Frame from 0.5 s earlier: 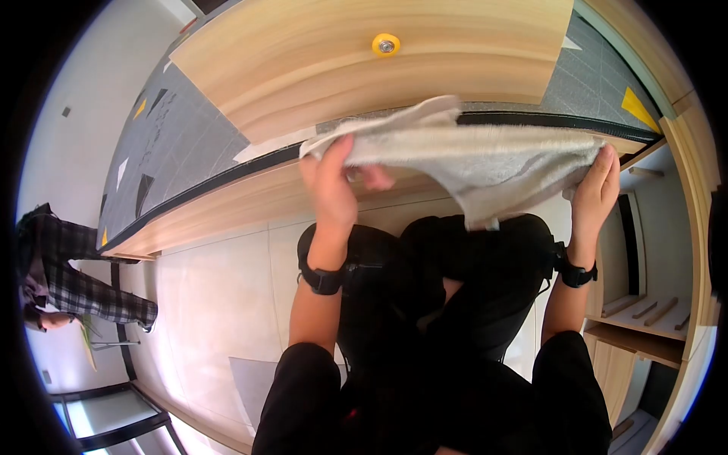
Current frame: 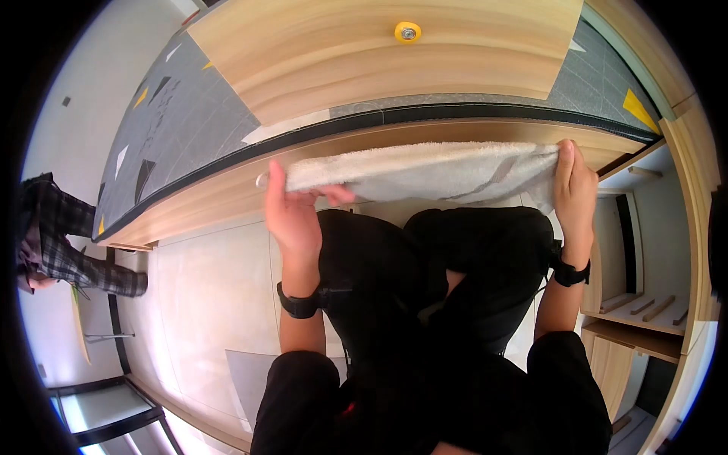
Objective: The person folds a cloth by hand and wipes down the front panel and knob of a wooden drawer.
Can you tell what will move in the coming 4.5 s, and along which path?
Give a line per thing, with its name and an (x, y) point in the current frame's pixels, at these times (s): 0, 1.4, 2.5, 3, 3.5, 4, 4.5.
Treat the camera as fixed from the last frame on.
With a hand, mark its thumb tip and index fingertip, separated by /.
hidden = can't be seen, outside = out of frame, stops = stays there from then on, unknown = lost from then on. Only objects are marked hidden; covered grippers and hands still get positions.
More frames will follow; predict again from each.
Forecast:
light grey striped cloth: (427, 171) (285, 137) (418, 84) (396, 74) (380, 88) (349, 92) (349, 80)
wooden drawer panel with yellow knob: (398, 45) (398, 45) (398, 45) (398, 45) (398, 45) (398, 45) (389, 13)
left hand: (282, 162)/(322, 175) (259, 172)/(253, 160) (413, 100)/(403, 55) (388, 95)/(379, 78) (375, 106)/(371, 100) (350, 106)/(345, 98) (359, 80)/(352, 82)
right hand: (564, 142)/(558, 144) (333, 146)/(318, 127) (476, 91)/(503, 61) (417, 91)/(426, 66) (412, 105)/(417, 76) (379, 98)/(384, 74) (378, 82)/(390, 63)

